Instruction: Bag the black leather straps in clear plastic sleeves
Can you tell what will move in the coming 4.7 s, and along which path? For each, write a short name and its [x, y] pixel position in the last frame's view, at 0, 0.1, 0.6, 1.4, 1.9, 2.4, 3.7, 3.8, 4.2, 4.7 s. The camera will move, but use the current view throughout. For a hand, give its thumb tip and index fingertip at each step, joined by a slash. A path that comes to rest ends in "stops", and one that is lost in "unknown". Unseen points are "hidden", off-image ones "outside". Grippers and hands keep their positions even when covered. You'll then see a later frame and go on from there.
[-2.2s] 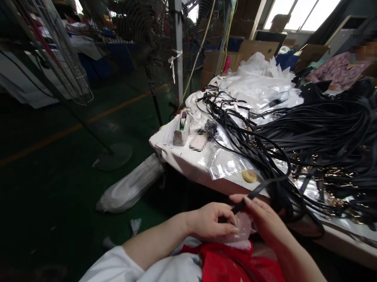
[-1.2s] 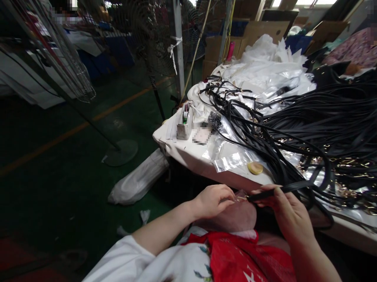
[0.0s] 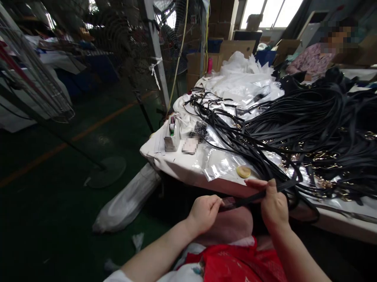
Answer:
black leather strap with gold clasps: [253, 198] [247, 201] [248, 189] [264, 212] [258, 191] [260, 206] [287, 211] [287, 213] [310, 224] [375, 260]
clear plastic sleeve: [227, 204] [230, 204] [226, 203] [225, 210] [244, 205] [239, 207] [256, 197] [256, 200] [290, 221] [344, 253]
left hand: [220, 201]/[223, 209] [223, 200]/[226, 208] [219, 195]/[222, 204] [219, 204]/[217, 215] [238, 198]/[239, 208] [233, 200]/[234, 209] [252, 188]/[247, 200] [253, 192]/[249, 203] [291, 210]/[284, 223] [360, 246]/[348, 252]
right hand: [268, 181]/[247, 183] [256, 186]/[239, 186] [235, 190]/[225, 182] [333, 176]/[314, 175] [266, 183]/[246, 176] [295, 182]/[273, 174] [295, 216]/[281, 187] [323, 216]/[296, 195] [342, 216]/[321, 203] outside

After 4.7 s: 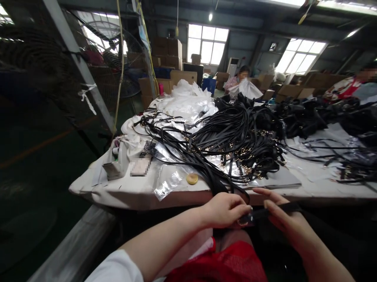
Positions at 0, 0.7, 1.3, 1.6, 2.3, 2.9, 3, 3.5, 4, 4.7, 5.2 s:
black leather strap with gold clasps: [256, 215] [307, 207] [325, 212] [321, 220] [319, 219] [322, 213] [307, 210] [305, 210] [330, 171] [274, 188] [203, 225]
clear plastic sleeve: [244, 219] [283, 210] [301, 214] [303, 217] [299, 221] [296, 218] [289, 215] [293, 214] [306, 188] [270, 194] [206, 228]
left hand: [249, 209]/[248, 217] [288, 198]/[284, 209] [299, 202]/[297, 212] [309, 231]/[288, 229] [301, 233]/[279, 231] [287, 214]/[271, 229] [285, 212]/[270, 227] [286, 208]/[280, 227] [338, 160]/[320, 176] outside/[355, 116] [171, 105]/[176, 133]
right hand: [273, 196]/[259, 192] [332, 186]/[307, 182] [311, 201]/[304, 200] [342, 202]/[322, 205] [354, 203]/[331, 205] [353, 190]/[325, 192] [336, 191]/[312, 192] [322, 190]/[292, 182] outside/[324, 121] outside/[314, 87] outside

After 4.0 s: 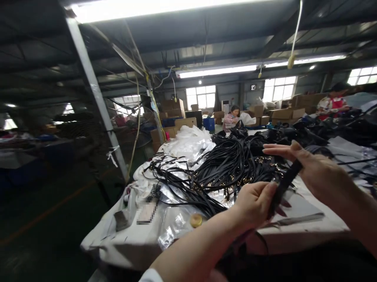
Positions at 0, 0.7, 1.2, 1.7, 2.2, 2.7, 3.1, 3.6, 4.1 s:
black leather strap with gold clasps: [280, 192] [226, 210] [195, 263] outside outside hidden hidden hidden hidden
clear plastic sleeve: [272, 210] [225, 215] [197, 266] outside outside hidden hidden hidden hidden
left hand: [275, 182]/[286, 197] [255, 133]/[253, 155] [160, 163]/[166, 178] outside/[204, 276] outside [212, 276]/[213, 269] outside outside outside
right hand: [290, 143]/[264, 154] [253, 124]/[229, 144] outside outside outside/[233, 279] unknown

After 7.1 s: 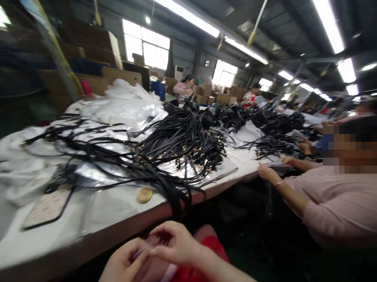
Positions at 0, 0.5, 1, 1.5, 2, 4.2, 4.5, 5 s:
clear plastic sleeve: [144, 255] [140, 279] [135, 260] [134, 261] [139, 262] [140, 269] outside [134, 278]
black leather strap with gold clasps: hidden hidden hidden hidden hidden [183, 222] [173, 226] [170, 216]
left hand: [158, 250]/[146, 268] [146, 271]/[144, 280] [141, 259]/[140, 267] [143, 266]/[139, 272] [146, 268]/[143, 274] [141, 267]/[151, 271] [143, 276]/[167, 275] [128, 247]/[146, 245]
right hand: [147, 261]/[148, 243] [145, 211]/[144, 199] [140, 253]/[140, 252] [139, 252]/[148, 252] [140, 253]/[156, 250] [204, 177]/[199, 173] [189, 182]/[182, 178] [183, 184]/[177, 182]

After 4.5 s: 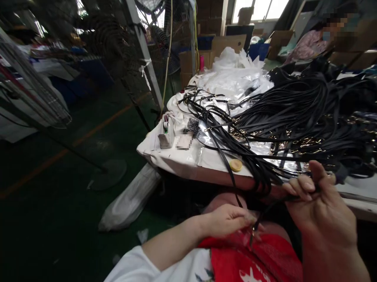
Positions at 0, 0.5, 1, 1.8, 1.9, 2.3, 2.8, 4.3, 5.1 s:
clear plastic sleeve: [246, 233] [233, 209] [231, 213] [232, 219] [231, 218] [231, 212] [226, 201] [221, 190] [218, 187]
black leather strap with gold clasps: [280, 202] [274, 191] [272, 204] [266, 196] [267, 195] [254, 195] [249, 196] [231, 180] [229, 181]
left hand: [254, 216]/[263, 231] [230, 188]/[236, 195] [236, 208]/[231, 212] [238, 210]/[242, 208] [235, 202]/[241, 210] [233, 192]/[240, 204] [227, 184]/[232, 193] [218, 180]/[222, 188] [216, 181]/[217, 190]
right hand: [324, 173]/[313, 164] [306, 171]/[297, 165] [312, 169]/[305, 173] [309, 162]/[304, 163] [306, 162]/[302, 163] [291, 164]/[280, 167] [275, 177]/[255, 173] [225, 172]/[216, 172] [240, 168]/[231, 163]

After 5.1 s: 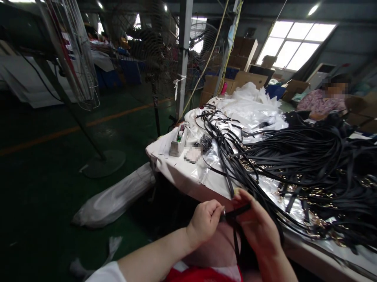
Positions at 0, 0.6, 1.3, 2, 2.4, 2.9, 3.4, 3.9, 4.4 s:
clear plastic sleeve: [223, 215] [226, 212] [226, 207] [228, 212] [233, 201] [229, 206] [250, 207] [286, 199] [312, 224]
black leather strap with gold clasps: [237, 211] [238, 203] [236, 195] [248, 205] [244, 195] [252, 200] [271, 201] [331, 180] [359, 203]
left hand: [222, 207]/[221, 218] [225, 203]/[224, 215] [224, 197]/[225, 208] [225, 213]/[225, 213] [230, 197]/[231, 205] [223, 196]/[223, 209] [242, 198]/[244, 209] [293, 186]/[286, 199] [332, 206]/[315, 216]
right hand: [252, 201]/[242, 192] [243, 197]/[237, 189] [235, 192]/[232, 181] [261, 188]/[259, 179] [250, 186]/[248, 178] [278, 179]/[267, 172] [302, 179]/[284, 169] outside/[341, 131] outside/[348, 139]

